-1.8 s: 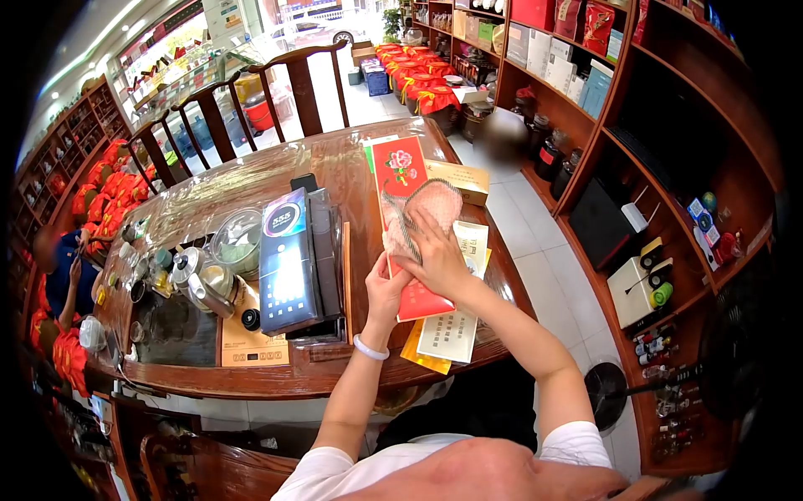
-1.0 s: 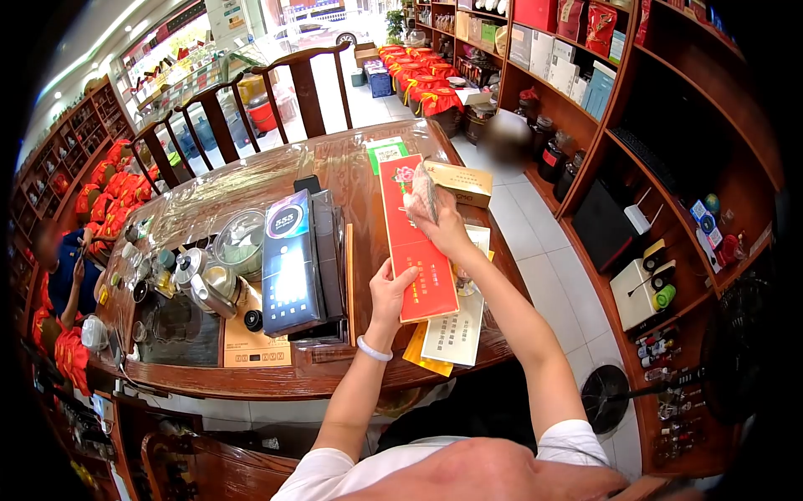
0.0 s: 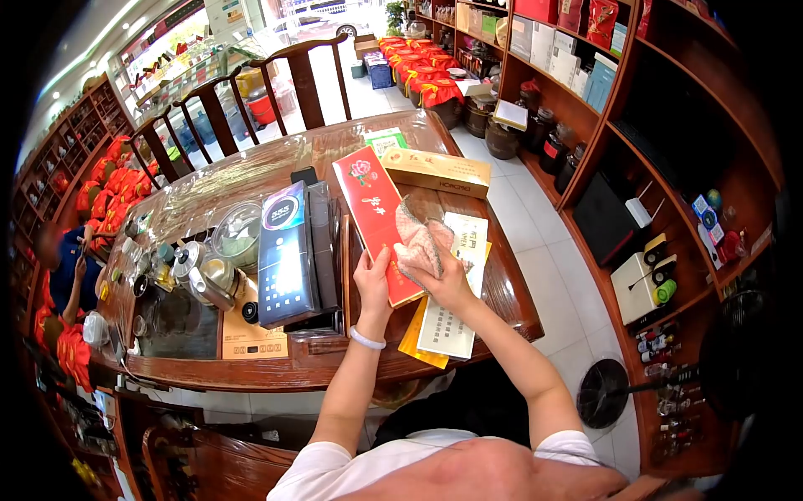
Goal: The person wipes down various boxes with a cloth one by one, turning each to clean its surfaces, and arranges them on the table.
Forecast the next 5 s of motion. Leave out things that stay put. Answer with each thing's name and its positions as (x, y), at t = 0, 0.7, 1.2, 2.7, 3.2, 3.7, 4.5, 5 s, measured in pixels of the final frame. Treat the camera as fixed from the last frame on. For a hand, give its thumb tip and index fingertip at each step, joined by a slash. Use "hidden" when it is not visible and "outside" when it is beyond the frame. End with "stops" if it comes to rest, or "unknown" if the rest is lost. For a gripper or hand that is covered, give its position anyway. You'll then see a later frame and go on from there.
red carton with peony flower: (380, 225) (388, 217) (409, 219) (388, 218) (395, 226) (412, 226) (449, 257) (449, 257)
pink cleaning cloth: (423, 240) (427, 243) (441, 242) (434, 252) (420, 270) (504, 228) (505, 250) (500, 254)
white carton: (454, 288) (454, 288) (454, 288) (454, 288) (454, 288) (454, 288) (454, 288) (438, 329)
left hand: (384, 249)/(385, 241) (389, 249)/(387, 237) (399, 252)/(402, 240) (380, 247)/(390, 239) (388, 246)/(414, 244) (408, 257)/(407, 246) (437, 273)/(438, 258) (436, 274)/(438, 253)
right hand: (408, 272)/(414, 243) (419, 265)/(421, 243) (438, 247)/(433, 240) (433, 253)/(424, 244) (409, 296)/(418, 261) (498, 233)/(497, 233) (499, 254)/(494, 249) (487, 261)/(480, 253)

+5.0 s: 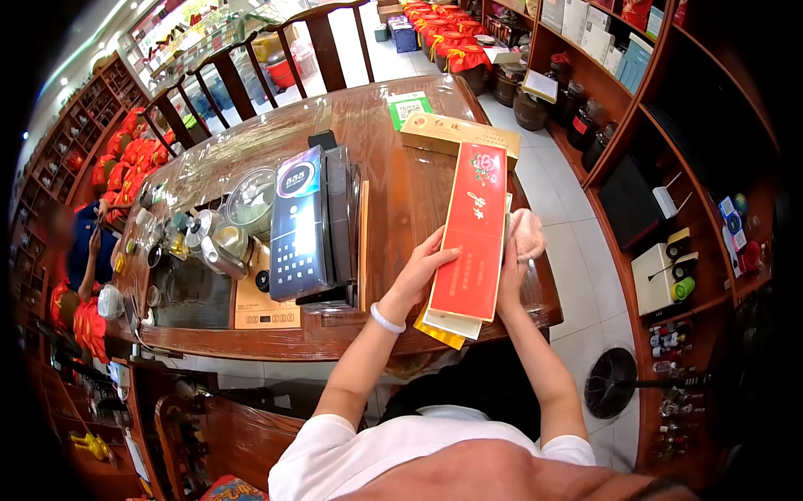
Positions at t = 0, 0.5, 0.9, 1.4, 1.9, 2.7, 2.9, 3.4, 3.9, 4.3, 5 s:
red carton with peony flower: (473, 232) (451, 216) (400, 196) (399, 193) (398, 191) (404, 196) stops
pink cleaning cloth: (527, 233) (504, 223) (447, 187) (473, 136) (475, 145) (522, 229) (533, 261) (525, 191) (518, 242) (529, 163) (521, 257)
gold Hongmei carton: (458, 137) (458, 137) (458, 137) (443, 130) (440, 131) (506, 198) (527, 218) (536, 259) (528, 232) (521, 249) (520, 225)
white carton: (457, 321) (436, 310) (424, 273) stops
yellow-orange carton: (438, 333) (440, 323) (429, 288) stops
left hand: (458, 251)/(461, 228) (438, 241)/(441, 221) (398, 219)/(393, 203) (410, 226)/(385, 206) (415, 231)/(386, 206) (496, 272)/(500, 245) (499, 242)/(497, 223) (500, 263)/(512, 253) (502, 276)/(505, 251) (465, 245)/(508, 252) (489, 252)/(488, 232)
right hand: (512, 239)/(506, 230) (490, 232)/(479, 227) (437, 196)/(426, 202) (469, 150)/(481, 126) (475, 167)/(487, 123) (516, 246)/(543, 213) (527, 275)/(540, 244) (515, 195)/(524, 179) (511, 256)/(522, 225) (528, 163)/(524, 158) (517, 265)/(516, 259)

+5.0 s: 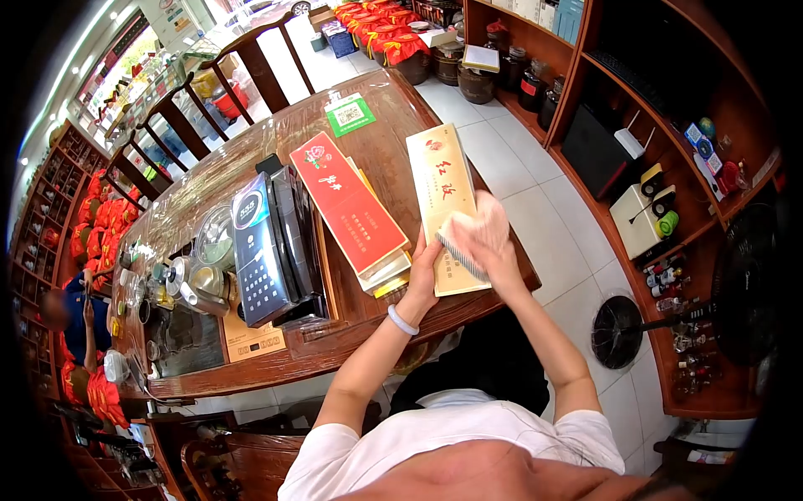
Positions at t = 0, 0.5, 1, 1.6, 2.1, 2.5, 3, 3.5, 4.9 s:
pink cleaning cloth: (474, 233) (468, 271) (440, 265) (459, 192) (508, 161) (498, 115) (492, 136) (495, 219) (451, 244)
gold Hongmei carton: (448, 204) (446, 208) (430, 198) (437, 222) (457, 220) (476, 220) (469, 216) (465, 203) (468, 171)
left hand: (440, 236)/(438, 216) (432, 234)/(462, 231) (433, 245)/(458, 237) (422, 239)/(464, 246) (438, 244)/(483, 262) (445, 238)/(470, 247) (449, 238)/(460, 236) (437, 230)/(449, 216) (424, 232)/(456, 226)
right hand: (470, 242)/(471, 236) (454, 284)/(493, 248) (436, 293)/(446, 245) (451, 207)/(450, 197) (497, 167)/(497, 158) (507, 119)/(499, 104) (478, 152)/(481, 154) (483, 232)/(481, 213) (430, 276)/(454, 212)

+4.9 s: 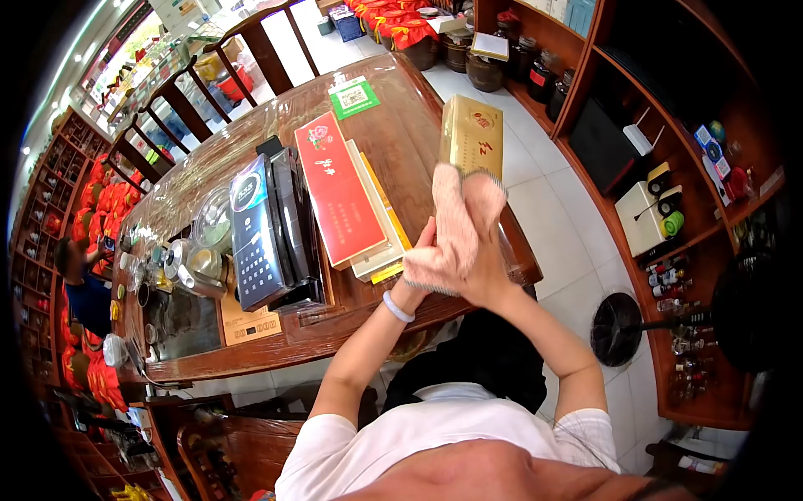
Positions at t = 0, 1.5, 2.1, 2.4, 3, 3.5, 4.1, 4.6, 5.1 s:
pink cleaning cloth: (452, 232) (475, 176) (469, 215) (501, 147) (487, 160) (443, 216) (477, 205) (489, 206) (463, 252)
gold Hongmei carton: (472, 157) (460, 193) (449, 182) (477, 202) (457, 197) (448, 175) (442, 183) (434, 193) (434, 193)
left hand: (425, 218)/(458, 213) (437, 221)/(459, 217) (460, 240)/(445, 206) (472, 260)/(465, 207) (457, 237)/(450, 206) (417, 223)/(439, 211) (427, 223)/(447, 213) (380, 292)/(388, 286) (439, 260)/(429, 231)
right hand: (429, 264)/(455, 198) (468, 182)/(468, 174) (461, 220)/(459, 201) (497, 140)/(490, 137) (471, 163)/(469, 172) (442, 261)/(450, 221) (475, 216)/(473, 209) (486, 214)/(488, 206) (469, 270)/(460, 245)

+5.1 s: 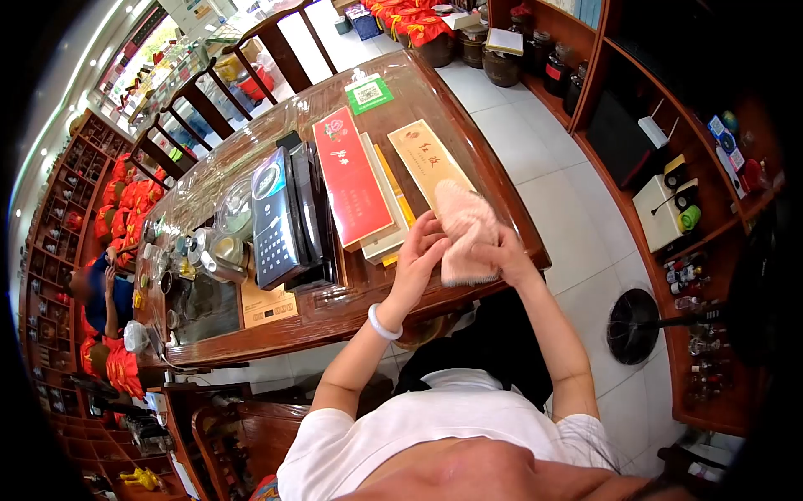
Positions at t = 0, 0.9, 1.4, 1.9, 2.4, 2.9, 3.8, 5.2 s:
red carton with peony flower: (350, 175) (350, 175) (350, 175) (350, 175) (350, 175) (357, 187) (392, 240) (388, 246)
pink cleaning cloth: (467, 233) (452, 234) (459, 236) (441, 248) (356, 205) (399, 231) (385, 207) (387, 250)
left hand: (443, 240)/(434, 214) (428, 237)/(418, 206) (449, 258)/(435, 221) (433, 257)/(439, 243) (357, 261)/(344, 249) (353, 263)/(363, 257) (385, 301)/(380, 271) (348, 283)/(398, 267)
right hand: (471, 249)/(465, 227) (479, 244)/(470, 238) (480, 230)/(485, 198) (435, 268)/(445, 223) (355, 224)/(349, 195) (399, 249)/(394, 222) (396, 225)/(381, 198) (385, 280)/(365, 258)

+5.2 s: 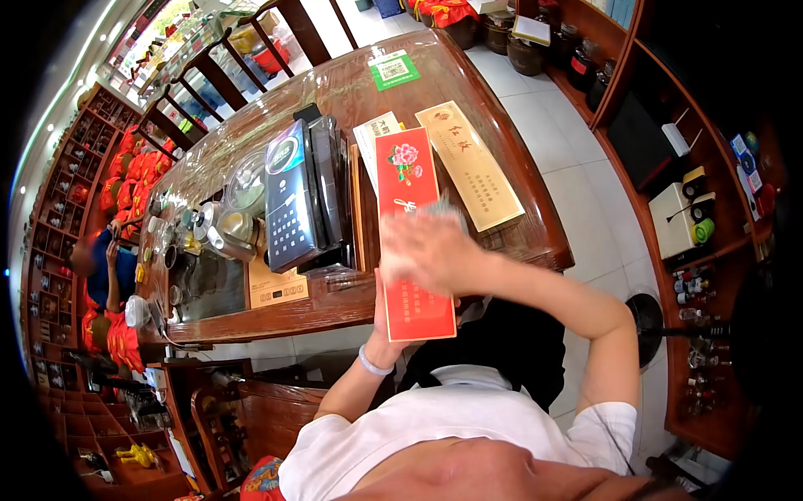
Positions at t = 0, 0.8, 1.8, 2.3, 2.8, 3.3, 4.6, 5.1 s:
red carton with peony flower: (414, 233) (413, 230) (416, 232) (402, 233) (412, 251) (422, 246) (444, 217) (477, 184)
pink cleaning cloth: (414, 238) (407, 236) (417, 224) (425, 256) (413, 172) (396, 269) (484, 240) (513, 199)
left hand: (368, 271)/(424, 256) (385, 271)/(420, 257) (399, 284)/(433, 262) (379, 276)/(388, 256) (405, 285)/(442, 278) (401, 291)/(407, 260) (434, 266)/(449, 243) (475, 251)/(456, 216)
right hand: (409, 269)/(390, 245) (404, 271)/(386, 248) (410, 250)/(394, 228) (420, 288)/(413, 248) (406, 188)/(407, 161) (389, 299)/(376, 284) (487, 241)/(471, 236) (511, 201)/(507, 187)

